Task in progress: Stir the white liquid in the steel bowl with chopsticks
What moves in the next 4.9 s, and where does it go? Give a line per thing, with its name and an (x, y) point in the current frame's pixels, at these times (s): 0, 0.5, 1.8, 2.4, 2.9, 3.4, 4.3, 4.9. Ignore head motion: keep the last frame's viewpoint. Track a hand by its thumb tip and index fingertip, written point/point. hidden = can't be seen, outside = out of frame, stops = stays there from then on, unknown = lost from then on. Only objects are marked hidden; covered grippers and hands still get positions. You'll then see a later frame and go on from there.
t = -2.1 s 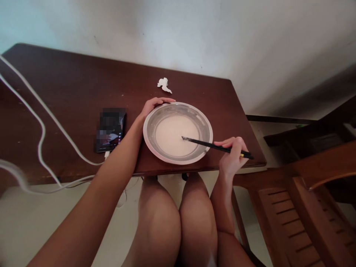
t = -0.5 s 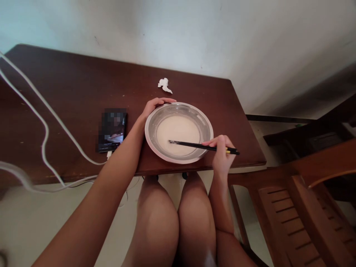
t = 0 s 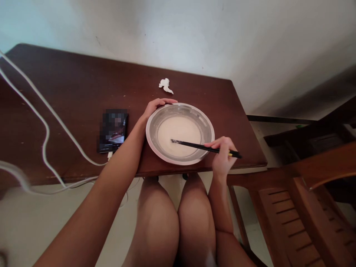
pair of black chopsticks: (206, 148) (205, 145) (216, 147) (214, 150) (217, 148) (218, 148) (218, 146) (216, 150)
right hand: (225, 139)/(213, 151) (223, 137)/(212, 148) (236, 139)/(221, 149) (234, 140)/(221, 152) (237, 140)/(223, 151) (240, 140)/(225, 151) (237, 139)/(222, 149) (236, 140)/(223, 152)

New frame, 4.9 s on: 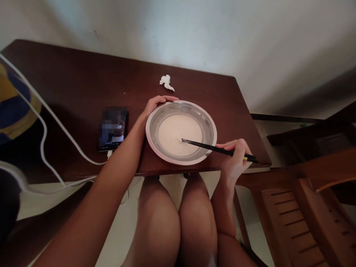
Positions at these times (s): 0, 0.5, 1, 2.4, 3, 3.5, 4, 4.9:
pair of black chopsticks: (219, 150) (221, 149) (223, 142) (209, 122) (206, 116) (207, 117) (208, 116) (215, 116)
left hand: (166, 101)/(176, 100) (166, 101)/(177, 100) (166, 101)/(176, 100) (165, 101)/(175, 100) (166, 100)/(176, 100) (166, 100)/(175, 100) (160, 100)/(170, 99) (151, 113)/(156, 103)
right hand: (241, 140)/(226, 152) (243, 139)/(228, 151) (241, 125)/(229, 141) (222, 100)/(219, 115) (216, 102)/(215, 113) (217, 102)/(215, 114) (221, 101)/(217, 114) (232, 96)/(222, 114)

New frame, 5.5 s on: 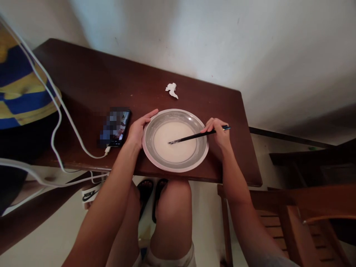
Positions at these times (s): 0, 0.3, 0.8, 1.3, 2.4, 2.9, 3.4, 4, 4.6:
pair of black chopsticks: (200, 135) (208, 132) (206, 133) (197, 135) (206, 129) (207, 129) (207, 132) (199, 136) (198, 131)
left hand: (151, 121)/(157, 111) (151, 119)/(158, 111) (153, 117)/(159, 110) (154, 114)/(161, 109) (155, 112)/(162, 110) (155, 112)/(161, 110) (158, 116)/(161, 110) stops
right hand: (214, 120)/(210, 133) (225, 115)/(216, 130) (222, 116)/(215, 131) (213, 120)/(208, 133) (224, 116)/(215, 130) (227, 115)/(216, 129) (225, 117)/(215, 131) (215, 119)/(209, 133) (213, 120)/(207, 132)

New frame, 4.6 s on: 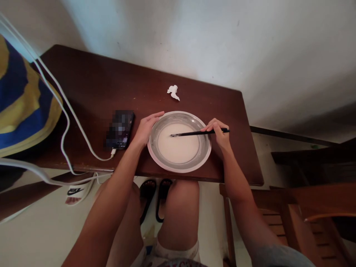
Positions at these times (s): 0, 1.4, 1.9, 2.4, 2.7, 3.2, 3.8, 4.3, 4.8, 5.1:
pair of black chopsticks: (200, 133) (198, 136) (199, 139) (199, 136) (209, 136) (207, 135) (201, 138) (200, 137) (200, 137) (208, 136)
right hand: (214, 122)/(209, 133) (212, 124)/(208, 135) (212, 126)/(208, 136) (213, 124)/(208, 134) (224, 119)/(217, 134) (223, 119)/(216, 133) (215, 123)/(211, 135) (215, 123)/(210, 134) (214, 123)/(210, 135) (223, 119)/(216, 133)

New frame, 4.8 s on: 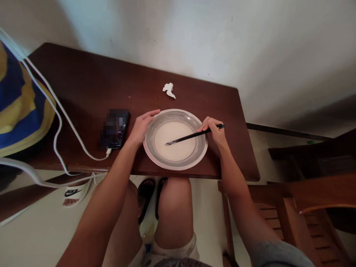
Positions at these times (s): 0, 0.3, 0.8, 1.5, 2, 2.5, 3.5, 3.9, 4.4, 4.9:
pair of black chopsticks: (195, 134) (203, 133) (202, 134) (193, 132) (195, 131) (198, 129) (202, 129) (198, 129) (201, 129) (204, 129)
right hand: (208, 120)/(205, 132) (217, 116)/(211, 130) (216, 116)/(210, 130) (205, 121)/(202, 131) (208, 119)/(204, 130) (212, 116)/(207, 128) (217, 115)/(211, 127) (211, 117)/(206, 128) (214, 116)/(209, 128) (220, 114)/(213, 128)

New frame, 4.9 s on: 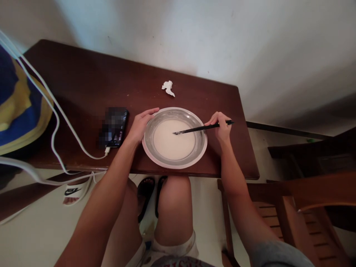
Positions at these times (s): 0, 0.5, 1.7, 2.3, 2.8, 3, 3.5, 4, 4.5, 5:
pair of black chopsticks: (204, 128) (204, 128) (196, 129) (205, 127) (206, 129) (194, 131) (194, 130) (196, 129) (198, 127) (202, 126)
right hand: (220, 112)/(212, 126) (219, 112)/(212, 127) (209, 116)/(205, 128) (220, 112)/(213, 126) (222, 112)/(214, 127) (208, 118)/(204, 129) (207, 118)/(204, 129) (209, 117)/(205, 128) (211, 115)/(206, 126) (216, 113)/(210, 125)

